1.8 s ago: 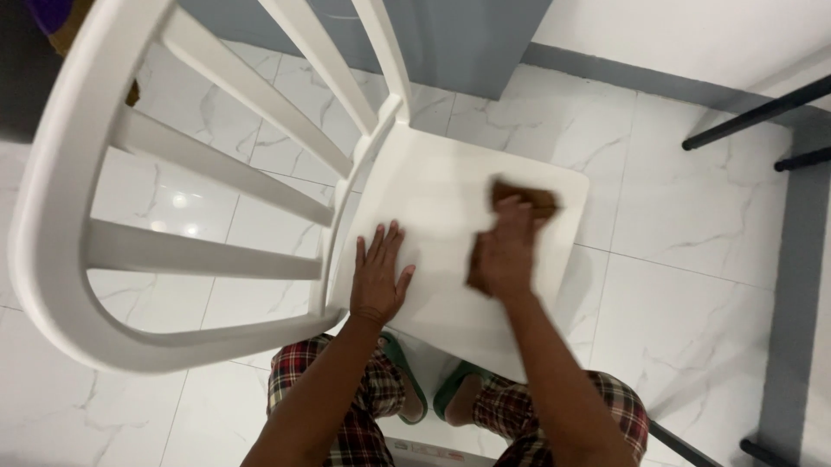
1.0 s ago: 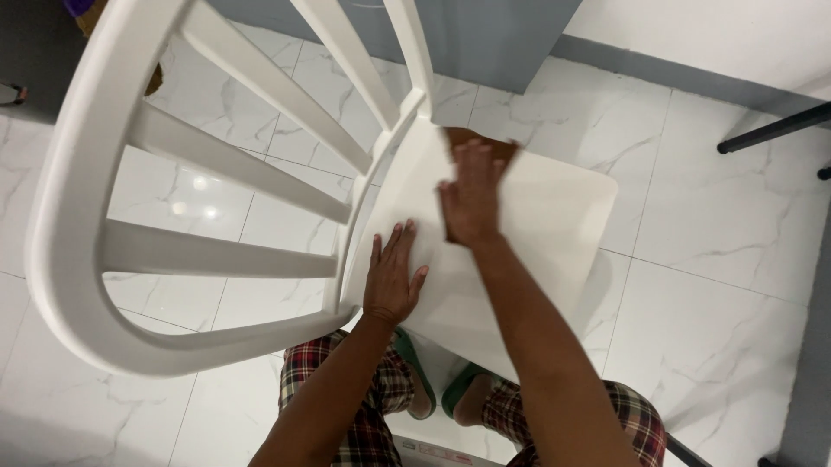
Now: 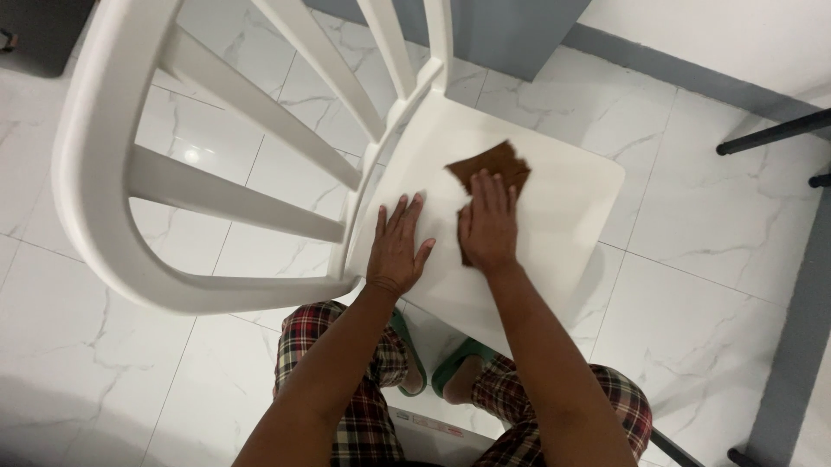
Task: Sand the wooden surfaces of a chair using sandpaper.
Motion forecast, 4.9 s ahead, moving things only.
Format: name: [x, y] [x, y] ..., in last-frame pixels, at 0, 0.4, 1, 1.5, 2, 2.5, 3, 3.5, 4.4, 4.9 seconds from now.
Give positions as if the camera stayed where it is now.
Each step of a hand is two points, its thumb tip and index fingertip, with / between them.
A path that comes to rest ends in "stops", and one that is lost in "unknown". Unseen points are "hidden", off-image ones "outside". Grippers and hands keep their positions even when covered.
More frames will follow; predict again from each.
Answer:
brown sandpaper sheet: [488, 195] [498, 189] [492, 201] [500, 170] [557, 208] [502, 276] [548, 199] [406, 223] [453, 264] [462, 274]
left hand: [437, 239]/[422, 201] [439, 239]/[424, 202] [439, 238]/[425, 201] [439, 238]/[423, 199] [436, 232]/[424, 194] [450, 226]/[441, 196] [437, 227]/[427, 194] [394, 222]/[379, 186] [425, 253]/[415, 222] [467, 283]/[472, 246]
right hand: [467, 208]/[472, 178] [485, 201]/[481, 177] [485, 210]/[482, 193] [473, 174]/[496, 139] [535, 213]/[551, 181] [486, 295]/[497, 263] [518, 197]/[549, 170] [379, 251]/[369, 210] [494, 291]/[492, 282] [482, 290]/[477, 260]

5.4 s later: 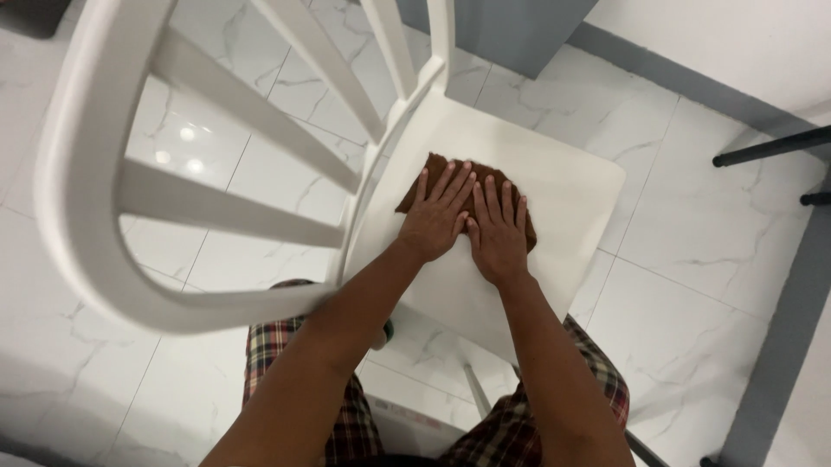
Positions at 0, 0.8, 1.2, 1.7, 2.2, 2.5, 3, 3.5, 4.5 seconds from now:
brown sandpaper sheet: [467, 198] [499, 151] [450, 203] [505, 278] [426, 265] [461, 267] [459, 270] [524, 250] [489, 237]
left hand: [467, 212]/[475, 177] [401, 231]/[387, 193] [401, 225]/[385, 189] [383, 220]/[371, 194] [382, 238]/[365, 209] [417, 260]/[411, 223] [433, 282]/[430, 239] [439, 278]/[429, 229] [429, 267]/[430, 227]
right hand: [470, 219]/[475, 186] [489, 162]/[486, 128] [440, 220]/[453, 184] [489, 279]/[509, 247] [410, 281]/[419, 246] [452, 281]/[468, 249] [445, 285]/[465, 253] [512, 256]/[539, 227] [459, 245]/[476, 212]

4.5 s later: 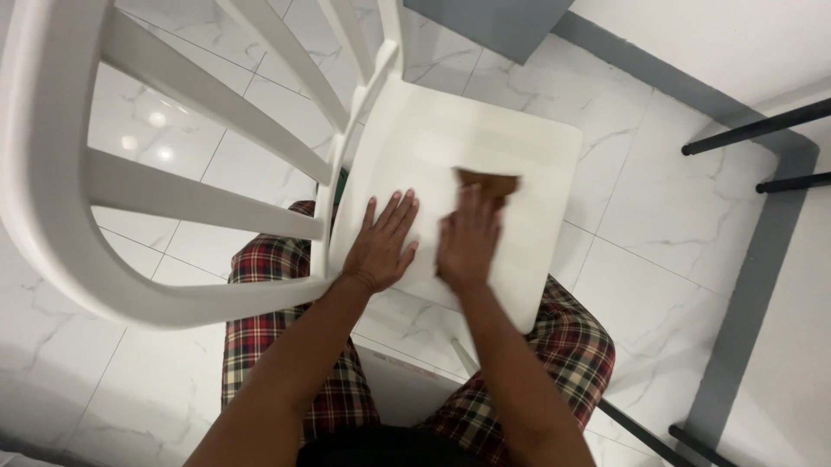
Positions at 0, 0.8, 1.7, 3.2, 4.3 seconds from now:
brown sandpaper sheet: [476, 214] [546, 166] [499, 132] [470, 184] [408, 177]
left hand: [419, 242]/[420, 202] [421, 238]/[421, 197] [415, 239]/[413, 199] [429, 242]/[422, 209] [417, 235]/[402, 194]
right hand: [447, 222]/[464, 189] [509, 157]/[547, 133] [470, 129]/[488, 96] [457, 192]/[462, 165] [398, 214]/[380, 176]

